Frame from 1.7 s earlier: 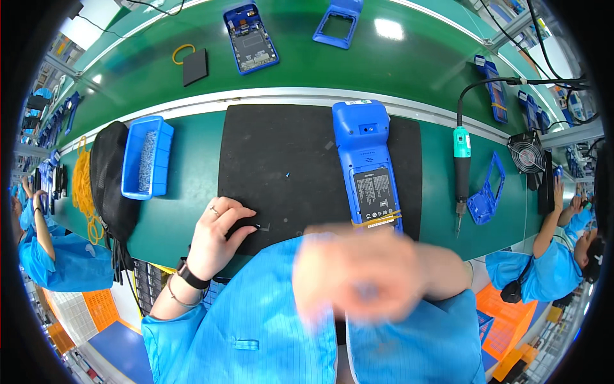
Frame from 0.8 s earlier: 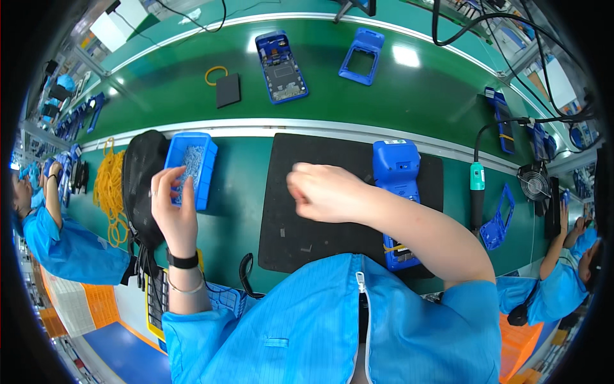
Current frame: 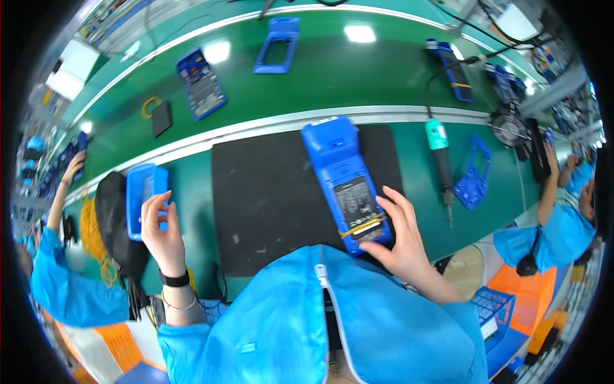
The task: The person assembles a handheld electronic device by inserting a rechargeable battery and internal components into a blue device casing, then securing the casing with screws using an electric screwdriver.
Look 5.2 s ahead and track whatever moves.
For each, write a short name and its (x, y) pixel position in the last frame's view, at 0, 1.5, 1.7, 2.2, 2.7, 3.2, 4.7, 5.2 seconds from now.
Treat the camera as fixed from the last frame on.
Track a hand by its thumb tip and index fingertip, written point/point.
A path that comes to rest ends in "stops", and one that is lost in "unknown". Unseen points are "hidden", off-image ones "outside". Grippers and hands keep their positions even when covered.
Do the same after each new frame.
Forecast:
blue handheld terminal body: (346, 185) (342, 179) (331, 182) (332, 187) (327, 196) (321, 193) (326, 199) (329, 190)
blue back cover frame: (341, 169) (342, 168) (327, 171) (328, 179) (324, 185) (317, 183) (324, 188) (326, 177)
yellow rubber band: (362, 228) (375, 234) (368, 239) (373, 246) (368, 249) (361, 243) (364, 250) (361, 238)
left hand: (172, 206)/(171, 196) (162, 216)/(157, 213) (182, 228)/(177, 221) (190, 221)/(186, 210) (195, 228)/(193, 215) (190, 233)/(185, 215) (191, 228)/(190, 231) (177, 239)/(175, 236)
right hand: (364, 243)/(380, 199) (390, 241)/(375, 181) (385, 250)/(366, 189) (384, 259)/(362, 198) (379, 256)/(360, 200) (373, 249)/(356, 193) (380, 251)/(358, 199) (377, 243)/(357, 194)

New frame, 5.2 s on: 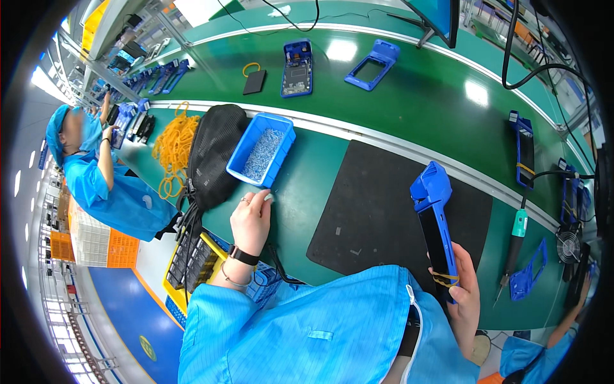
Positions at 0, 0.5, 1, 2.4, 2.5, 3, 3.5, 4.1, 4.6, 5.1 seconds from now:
blue handheld terminal body: (436, 228) (437, 231) (432, 222) (384, 173) (373, 164) (348, 131) (361, 143) (399, 197) (388, 179) (373, 166)
blue back cover frame: (440, 218) (441, 221) (430, 217) (385, 155) (372, 143) (345, 114) (355, 126) (388, 192) (379, 178) (362, 169)
black rechargeable battery: hidden hidden hidden (389, 199) (381, 189) (366, 159) (386, 173) (432, 208) (421, 185) (414, 172)
yellow rubber band: (444, 278) (444, 282) (444, 280) (384, 237) (380, 228) (368, 254) (405, 83) stops
left hand: (267, 201)/(266, 197) (273, 198)/(270, 197) (253, 161)/(252, 147) (361, 146)/(410, 174) (347, 136)/(402, 162) (332, 117)/(372, 131) (336, 133)/(379, 120) (342, 171)/(357, 163) (337, 190)/(340, 166) (325, 172)/(332, 158)
right hand: (454, 288)/(449, 243) (454, 292)/(451, 247) (436, 292)/(438, 243) (401, 273)/(407, 270) (400, 273)/(406, 271) (399, 214)/(407, 210) (402, 189)/(396, 175) (454, 206)/(456, 192) (428, 212)/(447, 190) (423, 176)/(430, 162)

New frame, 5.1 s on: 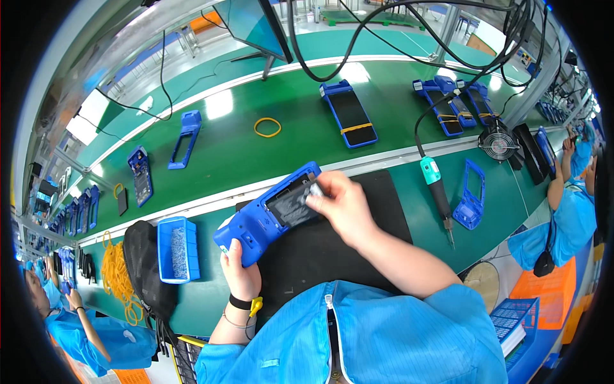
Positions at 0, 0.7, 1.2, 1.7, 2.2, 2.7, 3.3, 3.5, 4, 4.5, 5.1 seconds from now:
blue handheld terminal body: (267, 213) (311, 230) (287, 236) (281, 249) (295, 221) (198, 182) (203, 147) (209, 144) (202, 148) stops
blue back cover frame: (259, 221) (301, 237) (287, 234) (320, 235) (362, 211) (376, 222) (377, 223) (376, 221) (370, 221) (306, 200) (274, 189)
black rechargeable battery: (296, 202) (275, 137) stops
left hand: (230, 241)/(232, 225) (252, 238)/(271, 227) (254, 232)/(260, 219) (253, 239)/(255, 224) (258, 194)/(262, 191) (148, 180)/(159, 176) (174, 152)/(185, 159) (191, 156)/(197, 162) (342, 268)/(325, 205) (295, 251)/(306, 209) (235, 216)/(291, 204)
right hand: (311, 197)/(311, 181) (356, 194)/(353, 188) (321, 256)/(316, 196) (309, 298)/(290, 234) (306, 258)/(287, 227) (424, 213)/(414, 182) (419, 201)/(411, 189) (415, 201)/(406, 190) (409, 200)/(401, 188) (387, 216)/(378, 200) (364, 257)/(368, 252)

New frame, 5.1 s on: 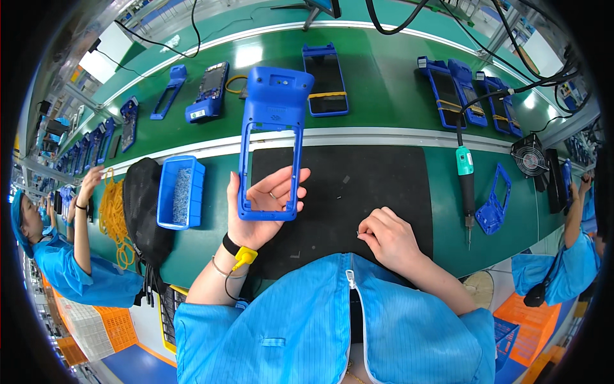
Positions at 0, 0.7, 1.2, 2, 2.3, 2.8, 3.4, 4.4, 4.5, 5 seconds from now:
blue back cover frame: (272, 144) (234, 83) (238, 87) stops
blue handheld terminal with rubber band: (325, 81) (325, 81) (325, 81) (325, 81) (325, 81) (326, 120) (346, 180) (335, 178) stops
blue handheld terminal with rubber band: (443, 93) (443, 93) (443, 93) (443, 93) (443, 93) (443, 93) (432, 86) (413, 171) stops
teal and black electric screwdriver: (466, 182) (466, 182) (466, 182) (466, 182) (466, 182) (466, 182) (466, 182) (468, 180) (466, 183) (504, 159)
left hand: (227, 169)/(292, 164) (212, 87)/(240, 93) (333, 193)/(332, 181) (174, 179)/(173, 179) (234, 182)/(231, 170) (281, 150)/(293, 142) (327, 200)/(312, 163) (395, 258)/(416, 238) (393, 251)/(415, 225) (388, 249)/(406, 227)
right hand: (362, 238)/(367, 234) (363, 237)/(367, 234) (363, 236)/(366, 232) (207, 168)/(211, 158) (277, 119)/(297, 79) (340, 142)/(322, 129) (419, 114)/(428, 95) (461, 200)/(478, 179) (462, 201)/(466, 184) (480, 173)/(474, 140)

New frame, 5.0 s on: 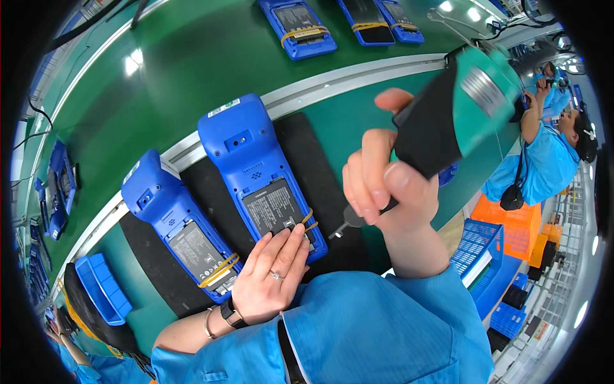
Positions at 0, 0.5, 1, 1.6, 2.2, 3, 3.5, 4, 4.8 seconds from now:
blue handheld terminal with rubber band: (262, 180) (258, 182) (250, 185) (247, 200) (261, 212) (254, 221) (234, 221) (201, 218) (202, 241)
teal and black electric screwdriver: (446, 120) (443, 202) (426, 226) (436, 230) (441, 280) (437, 297) (414, 244) (329, 232) (342, 274)
left hand: (295, 269)/(303, 244) (297, 267)/(309, 245) (296, 271)/(307, 246) (297, 267)/(308, 242) (295, 263)/(305, 242) (297, 264)/(305, 241) (297, 277)/(306, 248) (303, 278)/(310, 251) (305, 278)/(308, 252)
right hand: (388, 172)/(363, 87) (362, 222)/(397, 115) (323, 217)/(345, 180) (329, 210)/(354, 187) (358, 260)/(393, 223) (353, 269)/(385, 252) (319, 242)/(341, 195) (238, 218)/(252, 204) (258, 237)/(247, 227)

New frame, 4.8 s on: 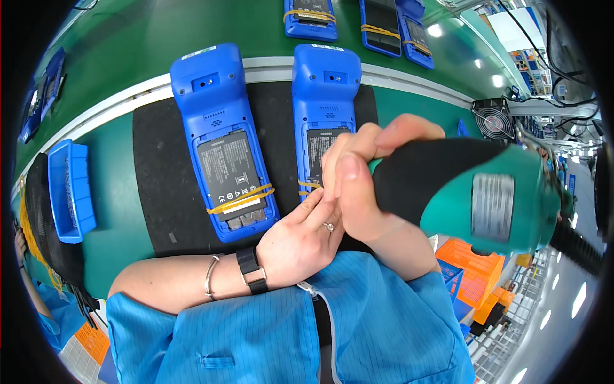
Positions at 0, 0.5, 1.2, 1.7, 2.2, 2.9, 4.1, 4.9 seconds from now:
teal and black electric screwdriver: (456, 192) (481, 230) (441, 287) (468, 265) (431, 245) (412, 280) (415, 181) (443, 218)
left hand: (328, 239)/(340, 213) (334, 256)/(350, 232) (331, 266)/(340, 251) (336, 263)/(346, 243) (336, 259)/(342, 244) (337, 262)/(344, 249) (255, 237)/(249, 192) (222, 241)/(228, 159)
right hand: (346, 162)/(366, 140) (383, 222)/(435, 154) (334, 254)/(389, 231) (362, 247)/(410, 222) (313, 228)/(353, 161) (289, 242)/(332, 219) (284, 164)/(294, 122) (292, 191)/(323, 140)

